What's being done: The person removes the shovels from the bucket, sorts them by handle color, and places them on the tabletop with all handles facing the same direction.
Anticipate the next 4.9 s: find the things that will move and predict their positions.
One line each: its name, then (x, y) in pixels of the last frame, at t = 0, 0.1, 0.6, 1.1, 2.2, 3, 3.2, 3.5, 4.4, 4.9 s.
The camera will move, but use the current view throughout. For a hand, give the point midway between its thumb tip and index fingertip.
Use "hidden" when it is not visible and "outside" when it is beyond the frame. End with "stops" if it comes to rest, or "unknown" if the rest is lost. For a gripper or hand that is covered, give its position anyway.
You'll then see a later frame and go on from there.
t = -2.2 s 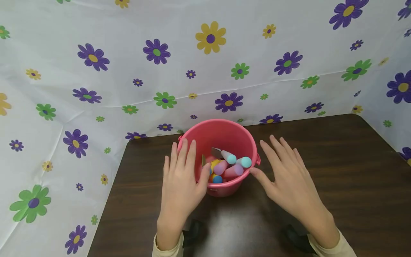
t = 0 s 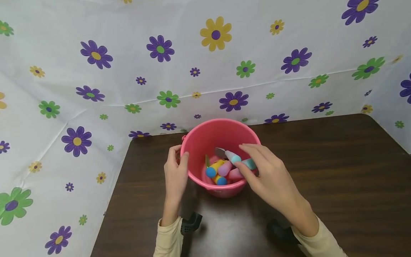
light blue toy shovel with wide blade: (229, 154) (229, 154) (229, 154) (228, 153) (227, 153) (227, 149) (225, 146) (225, 142) (249, 131) (284, 120)
right hand: (239, 160) (238, 159) (231, 150) (227, 156) (226, 161) (232, 145) (233, 142) (238, 139) (274, 130) (316, 120)

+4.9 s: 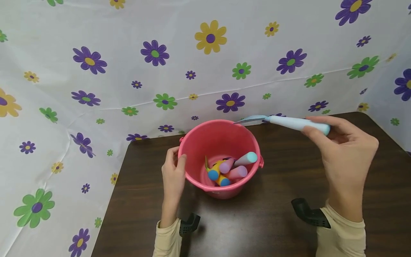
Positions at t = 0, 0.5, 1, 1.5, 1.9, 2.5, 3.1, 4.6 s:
light blue toy shovel with wide blade: (280, 121) (301, 118) (306, 122) (307, 131) (303, 133) (299, 138) (295, 149) (281, 162)
right hand: (311, 121) (330, 118) (335, 121) (332, 128) (326, 130) (318, 136) (310, 153) (289, 174)

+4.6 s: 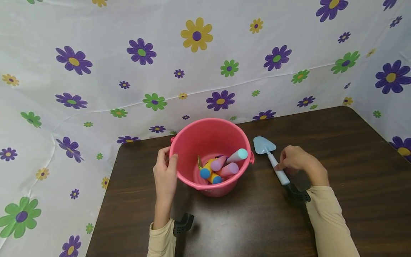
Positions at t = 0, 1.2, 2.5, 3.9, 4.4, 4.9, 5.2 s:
light blue toy trowel with narrow blade: (232, 158) (232, 158) (232, 158) (227, 155) (230, 156) (238, 154) (243, 154)
right hand: (280, 169) (272, 133) (241, 155) (224, 157) (226, 159) (247, 156) (252, 155)

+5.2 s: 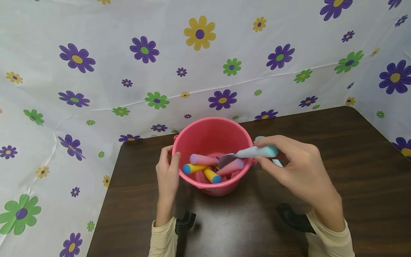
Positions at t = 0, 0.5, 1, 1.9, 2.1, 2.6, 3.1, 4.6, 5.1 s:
light blue toy trowel with narrow blade: (245, 153) (255, 148) (278, 137) (303, 121) (304, 121) (303, 125) (305, 129) (302, 146) (299, 150)
right hand: (255, 154) (274, 147) (306, 137) (334, 119) (333, 119) (326, 118) (323, 124) (317, 157) unknown

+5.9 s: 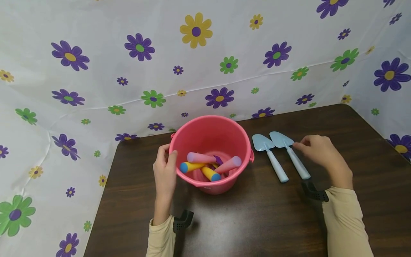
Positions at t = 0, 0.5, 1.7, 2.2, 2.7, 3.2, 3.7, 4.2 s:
right hand: (300, 148) (295, 130) (280, 141) (269, 151) (251, 166) (235, 169) (227, 171) (225, 170)

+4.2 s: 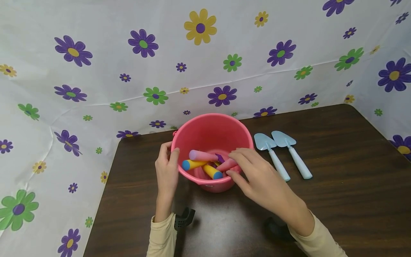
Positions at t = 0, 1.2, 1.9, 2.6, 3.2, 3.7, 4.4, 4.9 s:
purple toy shovel with pink handle: (225, 166) (225, 166) (222, 165) (226, 162) (236, 156) (244, 148) (266, 131) (280, 127)
right hand: (228, 169) (218, 167) (215, 170) (225, 162) (242, 154) (254, 147) (284, 128) (302, 123)

